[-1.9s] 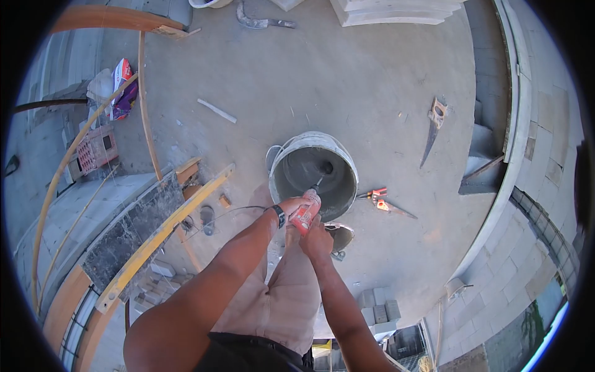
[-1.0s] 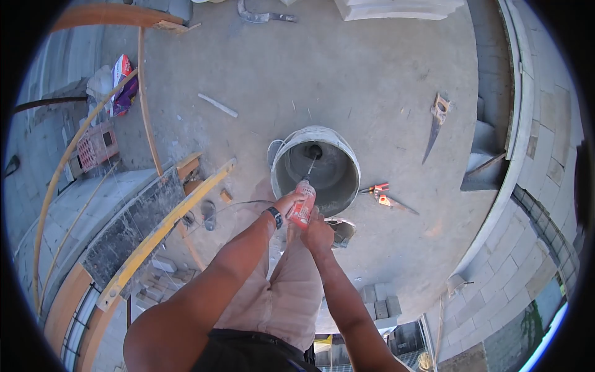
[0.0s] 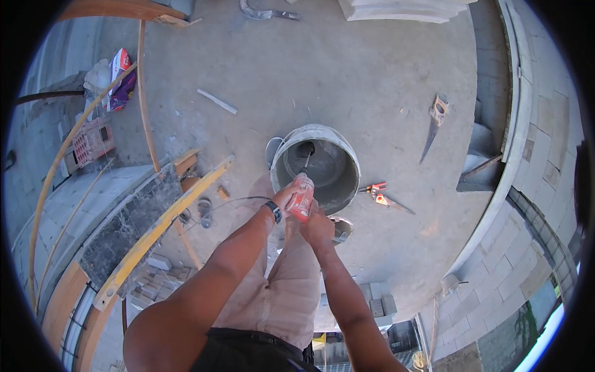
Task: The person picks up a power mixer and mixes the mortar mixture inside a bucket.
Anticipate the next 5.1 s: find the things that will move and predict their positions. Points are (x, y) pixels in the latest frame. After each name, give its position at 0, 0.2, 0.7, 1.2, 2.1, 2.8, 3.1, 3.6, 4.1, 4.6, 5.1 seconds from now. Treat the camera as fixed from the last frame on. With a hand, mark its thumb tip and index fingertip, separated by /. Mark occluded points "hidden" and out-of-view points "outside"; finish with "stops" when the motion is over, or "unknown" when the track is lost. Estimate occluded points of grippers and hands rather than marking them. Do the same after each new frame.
red power drill mixer: (301, 198) (309, 200) (310, 193) (311, 198) (307, 199) (300, 198) (303, 201) (317, 191) (308, 197) (309, 201) (306, 195)
left hand: (303, 188)/(308, 183) (314, 191)/(318, 192) (311, 181)/(312, 182) (315, 186)/(320, 184) (309, 186)/(315, 186) (301, 183)/(305, 184) (303, 189)/(305, 186) (323, 181)/(325, 180) (312, 192)/(311, 186) (314, 189)/(319, 192) (310, 187)/(310, 183)
right hand: (304, 221)/(315, 202) (305, 222)/(320, 207) (316, 211)/(321, 195) (313, 222)/(326, 204) (313, 221)/(322, 203) (309, 218)/(314, 204) (311, 220)/(317, 204) (318, 210)/(329, 198) (316, 217)/(321, 201) (312, 221)/(323, 208) (317, 215)/(320, 199)

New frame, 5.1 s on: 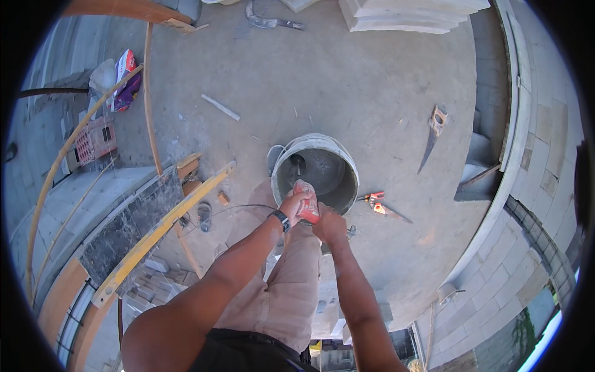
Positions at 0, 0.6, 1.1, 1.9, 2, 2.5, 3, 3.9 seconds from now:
red power drill mixer: (306, 202) (314, 208) (304, 207) (305, 207) (300, 210) (286, 217) stops
left hand: (310, 194)/(310, 191) (322, 195)/(323, 197) (305, 199)/(306, 195) (313, 192)/(312, 197) (310, 195)/(308, 198) (291, 210)/(291, 204) (292, 224)/(292, 211) (291, 217)/(290, 207)
right hand: (316, 222)/(319, 206) (313, 226)/(322, 218) (311, 226)/(316, 215) (294, 221)/(305, 218) (289, 222)/(301, 220) (276, 235)/(289, 230) (278, 241)/(296, 227) (282, 238)/(288, 227)

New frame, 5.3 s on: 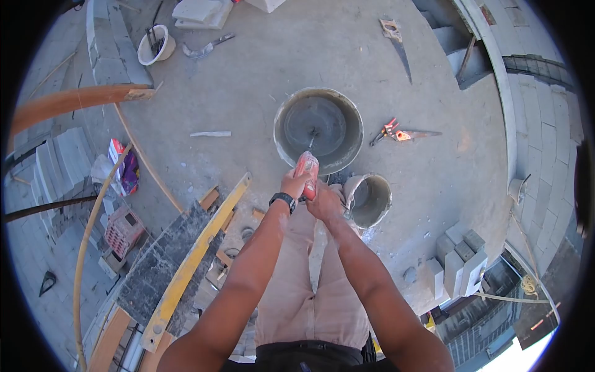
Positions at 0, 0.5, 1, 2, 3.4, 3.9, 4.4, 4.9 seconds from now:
red power drill mixer: (307, 175) (310, 174) (311, 172) (314, 170) (319, 170) (320, 172) (323, 172) (324, 169)
left hand: (311, 174)/(305, 168) (314, 176)/(306, 170) (315, 174)/(309, 169) (316, 173)/(310, 173) (316, 165)/(313, 177) (314, 166)/(315, 178) (317, 167)/(318, 178) (316, 162)/(317, 179)
right hand: (310, 200)/(316, 185) (312, 198)/(319, 181) (316, 196)/(322, 177) (317, 194)/(324, 177) (329, 193)/(331, 176) (331, 196)/(332, 179) (337, 193)/(336, 182) (341, 190)/(338, 181)

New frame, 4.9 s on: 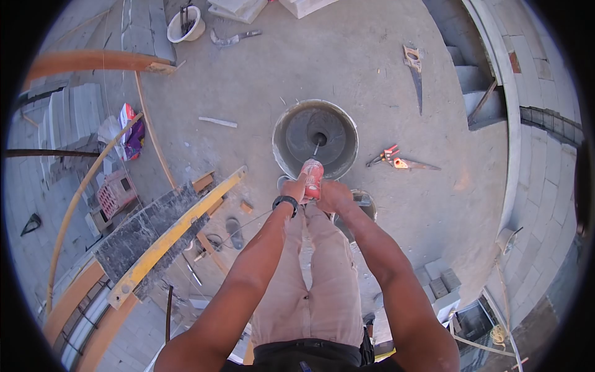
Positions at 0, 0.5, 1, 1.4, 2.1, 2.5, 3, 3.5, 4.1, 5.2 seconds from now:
red power drill mixer: (312, 179) (319, 175) (320, 175) (319, 175) (317, 180) (314, 181) (311, 182) (310, 176) (307, 171) (316, 160)
left hand: (306, 171)/(304, 187) (313, 169)/(317, 168) (315, 166)/(317, 167) (312, 168)/(315, 169) (315, 172)/(314, 174) (309, 172)/(309, 175) (309, 173)/(310, 174) (308, 169)/(309, 171) (306, 164)/(304, 166) (313, 151)/(315, 152)
right hand: (323, 201)/(323, 192) (331, 195)/(331, 187) (333, 193)/(336, 186) (331, 195)/(333, 187) (330, 199)/(330, 189) (326, 198)/(328, 188) (325, 199)/(326, 189) (324, 196)/(323, 185) (322, 190)/(321, 179) (333, 175)/(330, 165)

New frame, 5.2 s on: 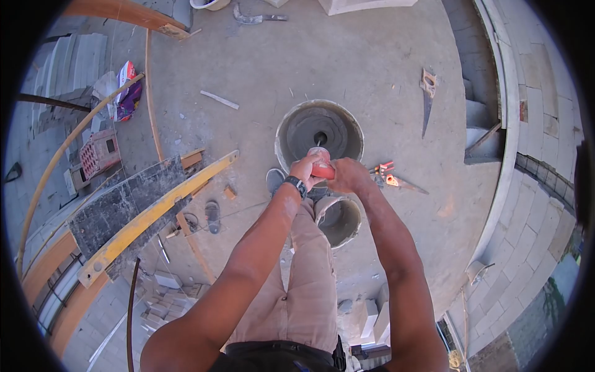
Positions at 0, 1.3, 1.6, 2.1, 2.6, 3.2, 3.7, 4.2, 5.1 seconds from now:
red power drill mixer: (320, 164) (309, 161) (311, 155) (320, 151) (330, 159) (325, 174) (314, 177) (308, 184) (291, 172)
left hand: (318, 154)/(319, 154) (310, 150)/(311, 149) (310, 143)/(311, 142) (319, 139)/(320, 139) (331, 146)/(331, 146) (323, 163)/(325, 163) (309, 167)/(312, 168) (307, 182)/(306, 181) (285, 179)/(281, 170)
right hand: (335, 183)/(333, 172) (320, 178)/(321, 170) (323, 172)/(325, 164) (331, 168)/(332, 159) (339, 178)/(342, 168) (330, 194)/(337, 184) (322, 197)/(327, 187) (305, 205)/(319, 194) (280, 196)/(299, 184)

